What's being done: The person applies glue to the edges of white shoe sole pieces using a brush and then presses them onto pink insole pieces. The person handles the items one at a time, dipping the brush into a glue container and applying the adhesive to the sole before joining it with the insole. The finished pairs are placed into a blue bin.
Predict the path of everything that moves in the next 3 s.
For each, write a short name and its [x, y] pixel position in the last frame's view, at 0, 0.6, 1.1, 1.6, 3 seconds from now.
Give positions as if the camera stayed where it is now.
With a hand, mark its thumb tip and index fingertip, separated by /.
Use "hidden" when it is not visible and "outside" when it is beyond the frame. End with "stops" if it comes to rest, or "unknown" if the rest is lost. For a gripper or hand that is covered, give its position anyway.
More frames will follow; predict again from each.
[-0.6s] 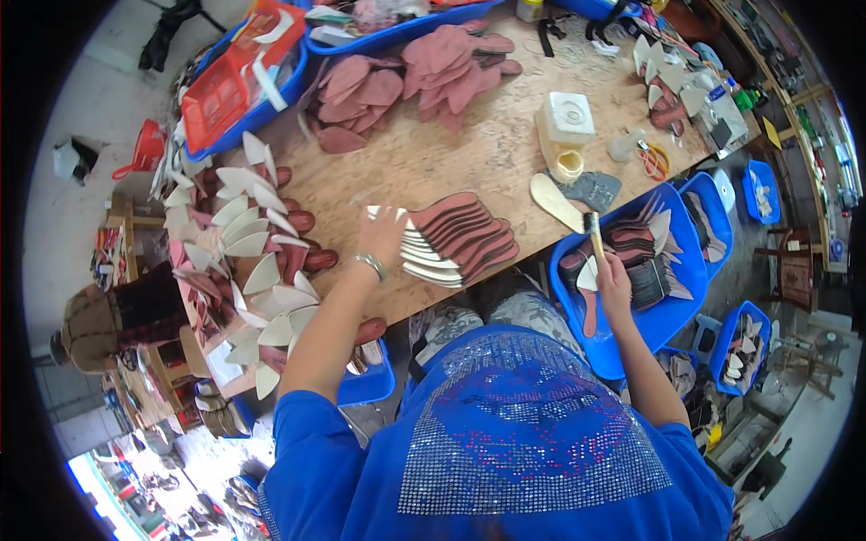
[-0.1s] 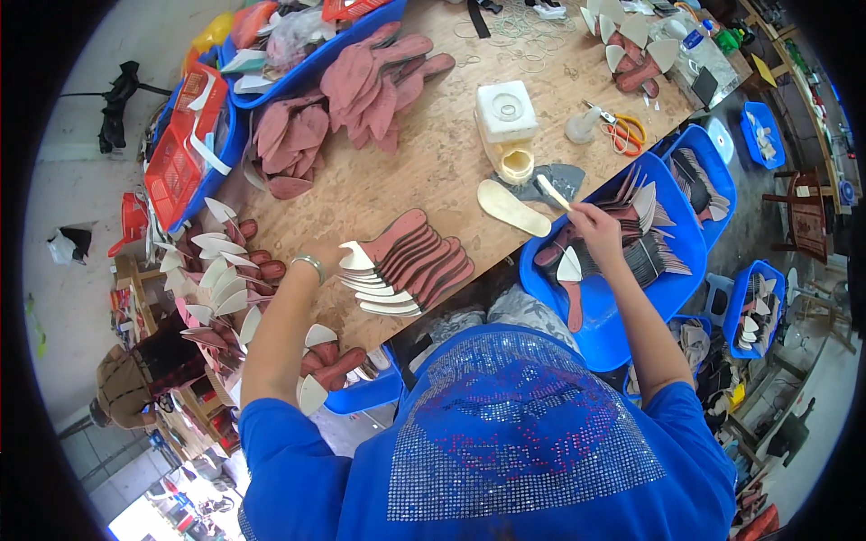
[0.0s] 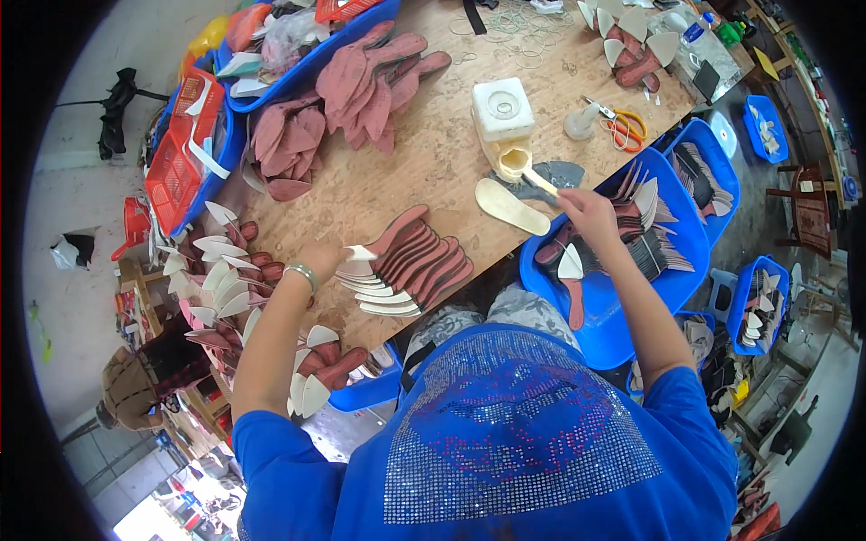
glue brush: [545, 185] [527, 159] [537, 207] [499, 232] [520, 207]
pink insole with white toe tip: [388, 235] [469, 239] [464, 244] [459, 239] [457, 235]
left hand: [343, 258]/[344, 247] [441, 252]/[449, 251] [448, 261]/[456, 256] [442, 259]/[449, 258] [435, 250]/[436, 243]
right hand: [563, 201]/[563, 193] [538, 168]/[541, 168] [551, 221]/[553, 217] [517, 248]/[517, 241] [531, 219]/[531, 216]

